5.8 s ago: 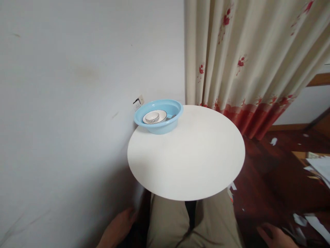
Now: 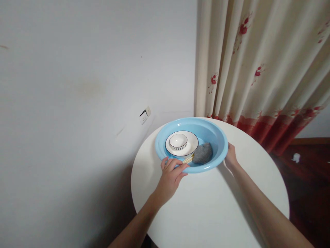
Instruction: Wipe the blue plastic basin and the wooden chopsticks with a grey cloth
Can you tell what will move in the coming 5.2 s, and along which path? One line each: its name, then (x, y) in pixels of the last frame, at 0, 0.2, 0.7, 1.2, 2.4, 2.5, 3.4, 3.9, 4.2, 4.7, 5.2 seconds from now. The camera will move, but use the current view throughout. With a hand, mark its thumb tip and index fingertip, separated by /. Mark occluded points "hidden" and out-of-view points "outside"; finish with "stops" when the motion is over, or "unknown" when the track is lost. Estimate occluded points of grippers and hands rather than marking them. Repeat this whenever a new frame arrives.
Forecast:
white black-rimmed plate: (183, 143) (183, 143) (183, 143) (183, 141) (130, 134) (132, 138) (144, 157) (146, 156) (146, 155) stops
small white patterned bowl: (178, 142) (178, 142) (178, 142) (180, 140) (125, 137) (128, 143) (140, 160) (142, 158) (143, 158) stops
wooden chopsticks: (188, 159) (188, 159) (188, 159) (188, 159) (188, 159) (188, 159) (185, 160) (185, 134) (134, 126) (156, 178) (151, 178)
left hand: (184, 172)/(188, 168) (183, 151)/(184, 145) (191, 157)/(190, 141) (170, 127)/(170, 126) (126, 144)/(124, 137) (127, 151)/(124, 142) (135, 167)/(134, 159) (141, 162)/(139, 157) unknown
right hand: (218, 145)/(217, 144) (227, 141)/(225, 138) (214, 124)/(211, 125) (194, 145)/(194, 150) (145, 130)/(148, 133) (146, 132)/(149, 135) (194, 160)/(189, 160) (182, 129)/(179, 129) (140, 127)/(130, 123) (149, 184)/(148, 184) (164, 197)/(161, 193)

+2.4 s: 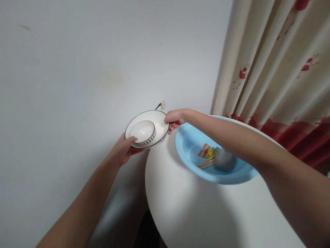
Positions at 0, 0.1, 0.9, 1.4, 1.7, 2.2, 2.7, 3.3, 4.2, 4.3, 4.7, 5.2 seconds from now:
blue plastic basin: (217, 153) (217, 153) (217, 153) (217, 153) (217, 153) (217, 153) (217, 153) (217, 153) (217, 151) (218, 153) (245, 181) (234, 169)
white black-rimmed plate: (147, 129) (149, 134) (159, 153) (161, 152) (161, 151) stops
small white patterned bowl: (143, 132) (145, 138) (154, 155) (157, 154) (158, 153) stops
wooden chopsticks: (206, 164) (206, 164) (202, 163) (207, 136) (167, 129) (173, 177) (166, 176) stops
left hand: (142, 139)/(140, 130) (143, 145)/(140, 136) (149, 161)/(148, 152) (154, 157)/(153, 151) unknown
right hand: (162, 126)/(164, 128) (162, 128)/(165, 131) (209, 163)/(204, 161) (201, 128)/(198, 128) (165, 128)/(154, 122) (162, 181)/(161, 180) (178, 199)/(174, 194) (243, 197)/(244, 181) (242, 175)/(237, 171) (240, 180)/(237, 175) (290, 214)/(290, 225) (275, 195)/(280, 211)

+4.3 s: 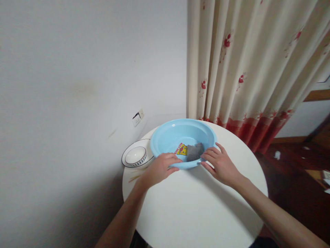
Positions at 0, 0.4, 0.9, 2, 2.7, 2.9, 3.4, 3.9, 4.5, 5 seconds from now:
blue plastic basin: (184, 144) (199, 157) (199, 155) (194, 137) (190, 135) stops
grey cloth: (195, 152) (195, 152) (195, 152) (198, 141) (190, 146) (191, 145) (184, 153) (184, 155) (198, 138) (181, 155)
left hand: (180, 169)/(184, 162) (197, 198)/(202, 185) (167, 142)/(170, 135) (164, 143)/(163, 123) (161, 143)/(154, 131) stops
right hand: (201, 160)/(200, 158) (227, 172)/(229, 180) (220, 163)/(226, 175) (195, 147)/(196, 137) (191, 150)/(193, 142) (188, 150)/(189, 142) (179, 153)/(180, 156) (179, 160)/(180, 154) (200, 133)/(196, 133) (172, 165)/(175, 150)

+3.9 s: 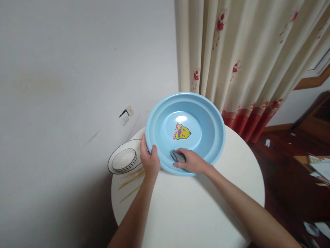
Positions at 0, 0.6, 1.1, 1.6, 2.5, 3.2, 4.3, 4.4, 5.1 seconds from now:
blue plastic basin: (185, 134) (186, 134) (187, 134) (188, 134) (195, 128) (190, 127) (194, 130) stops
grey cloth: (179, 156) (194, 138) (176, 157) (178, 156) (180, 149) (183, 151) (190, 149) (187, 151) (190, 151)
left hand: (154, 145)/(143, 134) (155, 146)/(144, 135) (154, 146)/(144, 135) (154, 146)/(144, 134) (174, 149)/(156, 135) (169, 145)/(154, 135) (164, 147)/(153, 135) stops
right hand: (174, 163)/(175, 156) (196, 132)/(191, 132) (166, 170)/(169, 151) (168, 167)/(170, 152) (175, 166)/(175, 144) (180, 166)/(177, 145) (182, 152)/(185, 154) (179, 154)/(181, 153) (185, 154)/(187, 156)

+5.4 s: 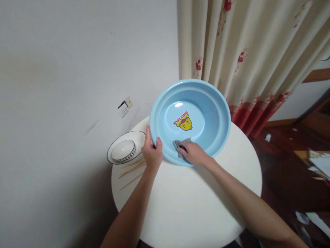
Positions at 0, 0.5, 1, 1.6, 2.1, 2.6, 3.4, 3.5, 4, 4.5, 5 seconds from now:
grey cloth: (182, 146) (189, 143) (188, 141) (188, 139) (181, 141) (181, 142) (182, 143) (179, 143) (191, 143) (184, 148) (177, 147)
left hand: (159, 138)/(148, 127) (159, 137)/(148, 127) (160, 138)/(152, 138) (165, 136)/(164, 140) (166, 138)/(161, 136) (176, 144)/(164, 130) (166, 140)/(160, 129) (164, 138)/(159, 129) stops
right hand: (178, 149)/(179, 149) (183, 147)/(186, 150) (183, 145)/(185, 146) (184, 140)/(187, 144) (180, 141)/(180, 149) (180, 141)/(181, 149) (178, 147)/(176, 146) (176, 148)/(171, 146) (186, 147)/(187, 150) (185, 155)/(178, 151) (176, 153)/(171, 145)

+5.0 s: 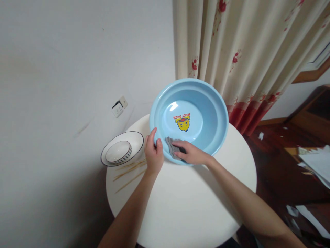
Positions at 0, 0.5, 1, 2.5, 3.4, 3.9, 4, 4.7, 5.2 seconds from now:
grey cloth: (174, 147) (188, 144) (183, 144) (189, 143) (187, 143) (184, 144) (190, 143) (181, 145) (184, 142)
left hand: (158, 139)/(155, 129) (156, 138)/(152, 127) (159, 139)/(142, 126) (161, 141)/(149, 129) (160, 141)/(148, 128) (159, 139)/(147, 127) (159, 139)/(147, 127) (159, 140)/(147, 127) (157, 139)/(151, 130)
right hand: (173, 153)/(168, 145) (190, 147)/(187, 149) (181, 145)/(181, 147) (186, 145)/(187, 149) (185, 147)/(186, 152) (185, 148)/(185, 152) (189, 146)/(190, 151) (180, 148)/(178, 149) (179, 146)/(180, 149)

